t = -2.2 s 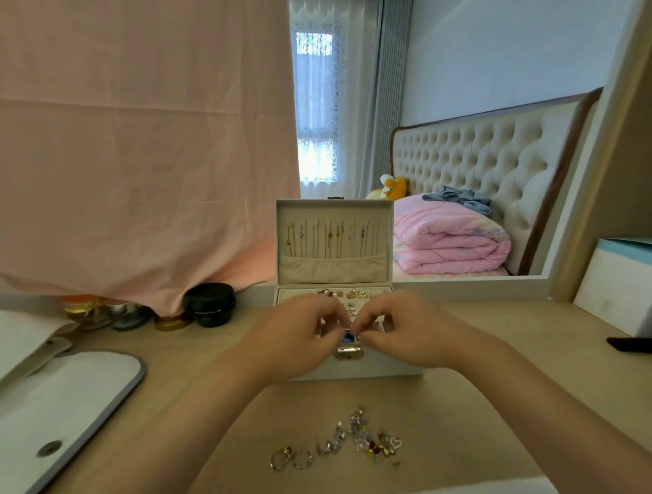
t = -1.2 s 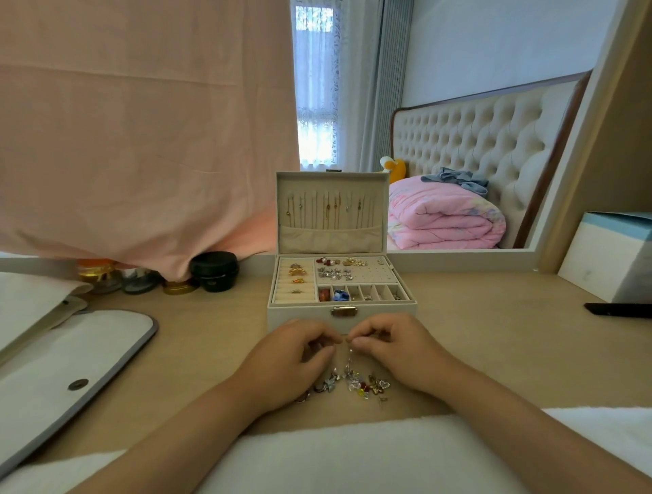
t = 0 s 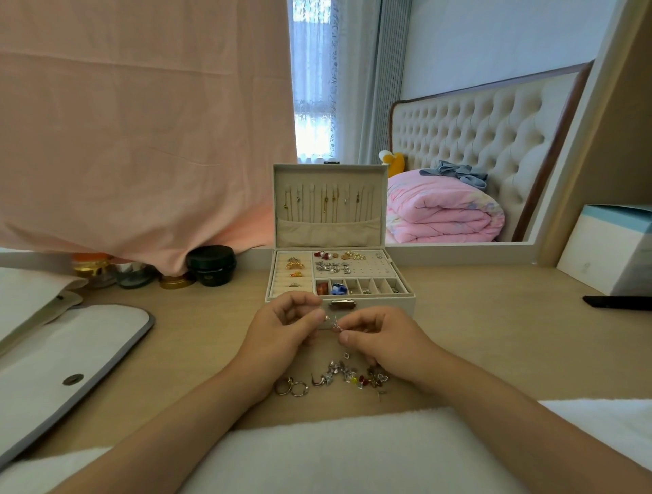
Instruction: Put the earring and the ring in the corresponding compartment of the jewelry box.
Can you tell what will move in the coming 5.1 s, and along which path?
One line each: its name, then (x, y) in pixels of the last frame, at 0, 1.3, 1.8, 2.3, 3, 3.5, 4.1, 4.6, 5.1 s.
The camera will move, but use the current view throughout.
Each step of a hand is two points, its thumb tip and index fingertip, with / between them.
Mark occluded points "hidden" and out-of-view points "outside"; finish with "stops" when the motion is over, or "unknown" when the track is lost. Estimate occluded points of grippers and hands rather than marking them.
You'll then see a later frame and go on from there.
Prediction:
silver dangling earring: (334, 323) (340, 331) (339, 331) (341, 333) (337, 322) (366, 252) (360, 262) (353, 268) (346, 274)
left hand: (320, 314)/(323, 303) (335, 328)/(343, 325) (337, 328)/(347, 325) (343, 329)/(351, 325) (336, 305)/(342, 308) (366, 243)/(372, 244) (362, 246)/(363, 245) (351, 278)/(360, 283) (336, 272)/(345, 271)
right hand: (341, 336)/(335, 327) (346, 327)/(341, 332) (338, 333)/(340, 332) (337, 344)/(335, 347) (356, 349)/(347, 341) (382, 259)/(363, 248) (366, 258)/(363, 255) (364, 258)/(364, 255) (349, 273)/(349, 275)

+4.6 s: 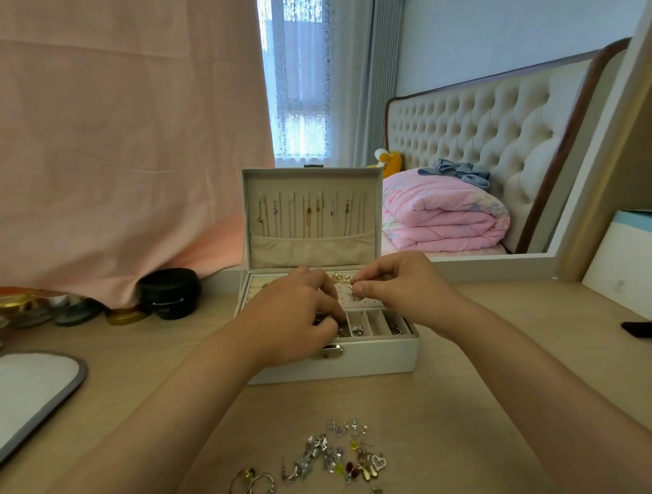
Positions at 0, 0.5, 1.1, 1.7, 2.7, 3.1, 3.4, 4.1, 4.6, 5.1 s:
silver dangling earring: (341, 299) (332, 307) (335, 314) hidden hidden hidden hidden hidden hidden hidden
yellow bead earring: (340, 470) (340, 470) (340, 470) (340, 470) (340, 470) (340, 470) (337, 473) (345, 378) hidden hidden
left hand: (336, 316)/(350, 318) (318, 308)/(330, 306) (330, 322)/(341, 315) (318, 326)/(330, 322) (340, 406)/(344, 376) (316, 381)/(320, 372) (319, 385)/(329, 377) (351, 400)/(351, 399) (342, 315)/(346, 303) (368, 278)/(371, 274)
right hand: (353, 287)/(353, 284) (335, 307)/(335, 310) (337, 311)/(331, 316) (347, 314)/(330, 317) (333, 386)/(328, 389) (337, 452)/(327, 442) (331, 462)/(323, 450) (354, 362)/(348, 360) (386, 290)/(384, 286) (378, 314)/(370, 311)

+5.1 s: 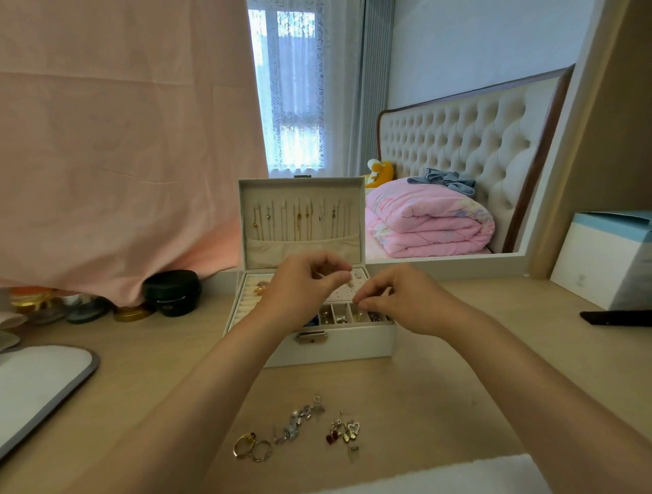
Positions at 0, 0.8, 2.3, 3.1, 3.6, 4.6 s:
gold heart earring: (354, 427) (354, 427) (354, 427) (346, 418) (348, 340) hidden
left hand: (349, 272)/(352, 269) (354, 305)/(359, 304) (333, 428)/(334, 421) (324, 414)/(333, 409) (353, 351)/(346, 339) (363, 388)/(371, 383)
right hand: (359, 304)/(352, 301) (371, 308)/(366, 312) (355, 428)/(342, 424) (349, 416)/(343, 411) (352, 341)/(348, 347) (378, 283)/(377, 288)

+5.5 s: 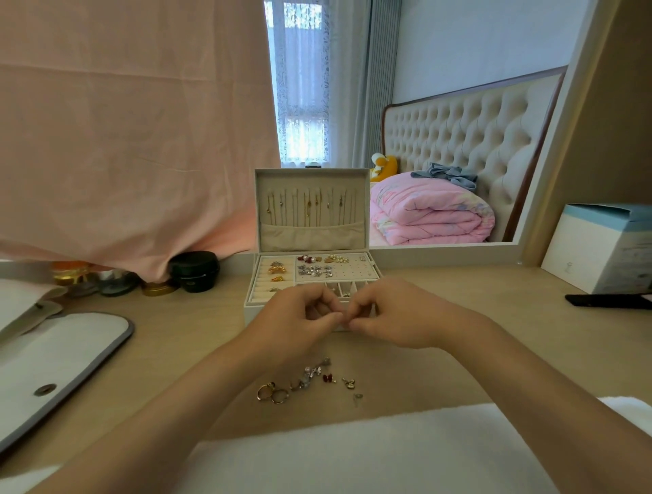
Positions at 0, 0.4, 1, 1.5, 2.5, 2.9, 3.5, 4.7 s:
small stud earring: (358, 397) (358, 397) (343, 336) (348, 256) (349, 235) (355, 235) (363, 262) hidden
left hand: (343, 316)/(343, 315) (319, 356)/(322, 352) (323, 331)/(329, 327) (331, 239)/(334, 233) (347, 225)/(351, 229) (351, 238)/(356, 239) (347, 263)/(351, 261) (347, 259)/(353, 258)
right hand: (349, 323)/(343, 326) (350, 381)/(340, 377) (348, 336)/(348, 336) (348, 260)/(348, 257) (349, 241)/(349, 229) (358, 238)/(357, 235) (364, 263)/(363, 262) (366, 261)/(365, 265)

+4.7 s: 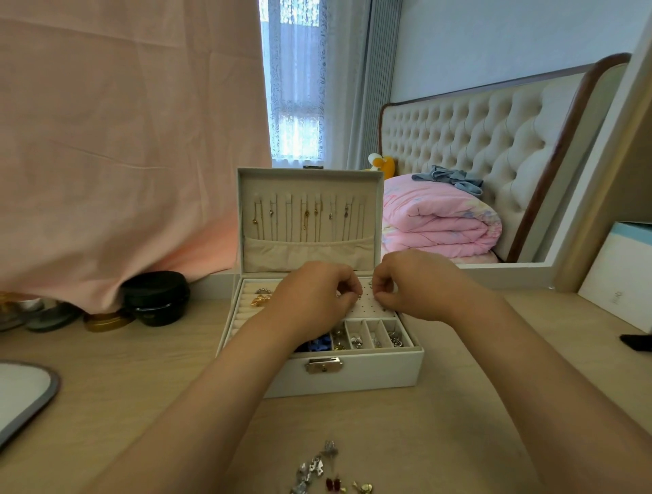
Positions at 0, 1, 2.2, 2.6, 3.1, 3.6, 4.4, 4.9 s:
small stud earring: hidden (364, 265) hidden hidden (352, 253) (351, 253) (353, 278) hidden
left hand: (356, 289)/(363, 287) (368, 272)/(370, 270) (362, 292)/(364, 292) (353, 280)/(358, 278) (347, 250)/(347, 249) (355, 239)/(351, 247) (346, 295)/(343, 266) (348, 296)/(345, 262)
right hand: (379, 291)/(378, 295) (366, 264)/(362, 271) (376, 296)/(377, 295) (376, 298)/(376, 300) (359, 262)/(353, 248) (354, 256)/(351, 249) (352, 275)/(353, 275) (369, 277)/(351, 284)

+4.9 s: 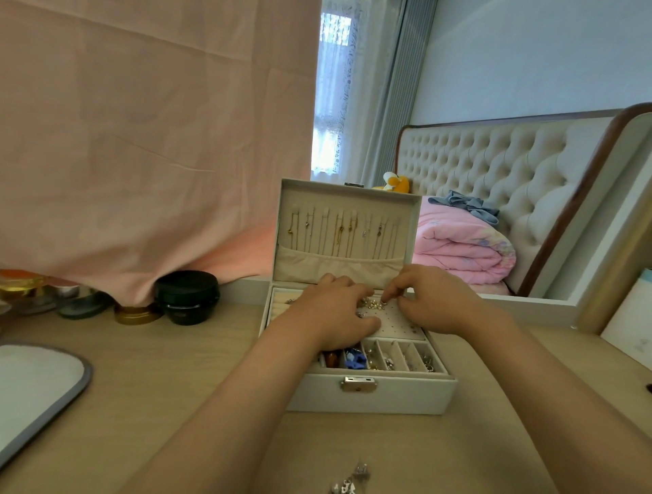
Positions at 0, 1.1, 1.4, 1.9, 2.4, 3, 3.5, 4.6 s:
silver stud earring: (348, 486) (348, 486) (338, 482) (344, 443) (342, 442) (340, 442) (337, 449) hidden
sparkly silver cluster earring: (362, 472) (362, 472) (362, 472) (362, 472) (361, 468) (352, 432) (341, 433) (371, 283)
left hand: (380, 315)/(376, 281) (329, 462)/(337, 455) (329, 478)/(340, 468) (346, 475)/(358, 459) (328, 443)/(334, 437) (335, 457)/(348, 439) (336, 460)/(347, 463) (375, 275)/(371, 273)
right hand: (400, 298)/(380, 304) (353, 469)/(338, 465) (345, 486)/(337, 477) (344, 430)/(344, 454) (362, 478)/(354, 461) (364, 440)/(352, 440) (350, 443)/(340, 446) (375, 284)/(375, 283)

